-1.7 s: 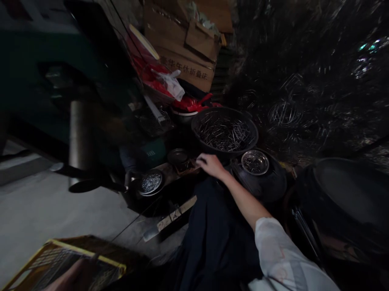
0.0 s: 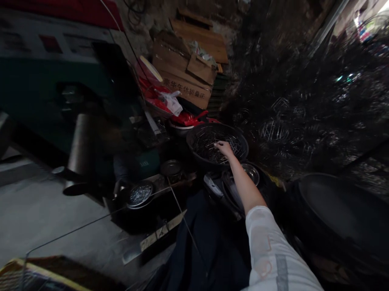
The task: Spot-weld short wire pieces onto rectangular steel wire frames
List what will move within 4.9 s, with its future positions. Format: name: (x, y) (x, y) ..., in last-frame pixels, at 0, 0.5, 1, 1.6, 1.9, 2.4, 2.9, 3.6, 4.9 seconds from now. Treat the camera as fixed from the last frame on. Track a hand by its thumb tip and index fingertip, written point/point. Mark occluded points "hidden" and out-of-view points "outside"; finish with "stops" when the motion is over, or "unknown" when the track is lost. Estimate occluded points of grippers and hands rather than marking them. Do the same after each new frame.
rectangular steel wire frame: hidden hidden outside outside outside (145, 287) (156, 278) (155, 270) (148, 257)
U-shaped wire piece: (216, 145) (216, 195) (212, 247) (219, 248) (223, 245) (181, 226) (148, 218) (145, 212) (130, 201)
right hand: (215, 144)/(214, 145) (214, 194)/(219, 200) (203, 239)/(209, 216) (207, 242)/(213, 225) (219, 251)/(220, 239) (173, 222)/(181, 220) (146, 203)/(151, 206) (142, 198)/(151, 198) (128, 187)/(138, 186)

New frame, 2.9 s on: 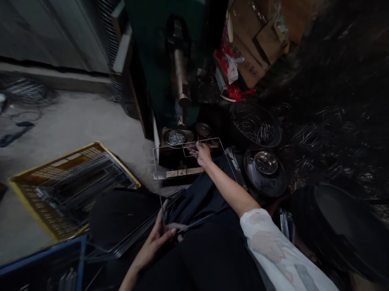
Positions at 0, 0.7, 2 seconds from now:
rectangular steel wire frame: (196, 184) (196, 180) (198, 168)
U-shaped wire piece: (193, 150) (194, 146) (191, 132)
left hand: (175, 225)/(166, 203) (177, 219)/(168, 198) (175, 209)/(168, 189)
right hand: (196, 140)/(198, 144) (195, 135)/(199, 139) (195, 121)/(199, 125)

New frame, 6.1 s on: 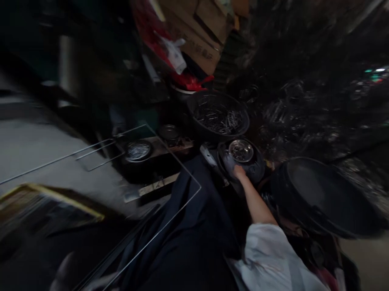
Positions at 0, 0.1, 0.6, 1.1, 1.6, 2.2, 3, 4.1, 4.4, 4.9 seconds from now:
rectangular steel wire frame: hidden hidden (106, 204) (124, 190) (130, 179) (126, 173) (121, 172) (82, 106) (82, 106) (78, 106)
U-shaped wire piece: hidden hidden (84, 163) (97, 150) (102, 136) (97, 132) (99, 130) (46, 72) (45, 70) (42, 69)
straight wire rod: hidden hidden (118, 201) (129, 181) (131, 168) (129, 167) (129, 165) (82, 103) (82, 102) (78, 101)
right hand: (231, 169)/(233, 169) (232, 168)/(233, 167) (157, 241)/(142, 217) (163, 227)/(138, 214) (164, 216)/(141, 200) (159, 210)/(136, 195) (157, 208)/(133, 193) (125, 139)/(119, 122) (125, 140)/(120, 123) (123, 132)/(137, 136)

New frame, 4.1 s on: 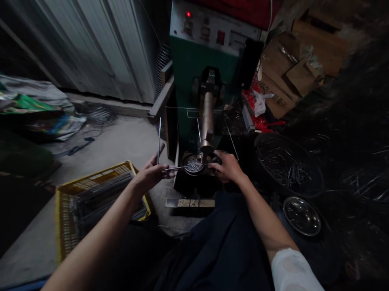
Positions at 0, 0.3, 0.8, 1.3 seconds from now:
right hand: (209, 165)/(210, 151) (209, 166)/(211, 152) (212, 161)/(218, 166) (211, 162)/(218, 166)

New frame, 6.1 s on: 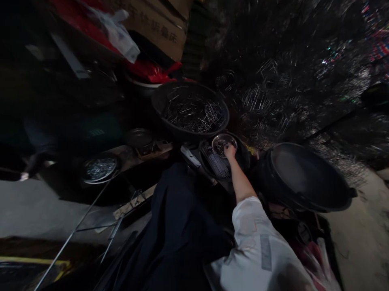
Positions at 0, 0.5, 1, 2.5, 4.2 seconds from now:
rectangular steel wire frame: hidden hidden (94, 231) outside (22, 210)
small short wire piece: hidden (226, 147) (206, 144) (6, 192) (33, 162)
right hand: (226, 146)/(226, 145) (224, 147)/(224, 147) (203, 145)/(199, 143) outside/(30, 190) (52, 143)/(68, 151)

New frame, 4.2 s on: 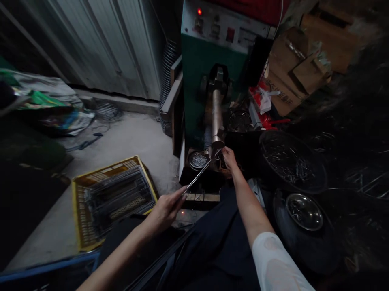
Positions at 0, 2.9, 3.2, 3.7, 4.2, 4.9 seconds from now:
rectangular steel wire frame: (202, 171) hidden (220, 185) (217, 170) (221, 161) (218, 155)
small short wire piece: hidden (282, 191) (226, 187) (211, 180) (214, 171) (214, 163)
right hand: (222, 147)/(218, 151) (280, 192)/(277, 189) (228, 187)/(226, 188) (211, 177)/(210, 181) (215, 169)/(213, 173) (213, 163)/(213, 166)

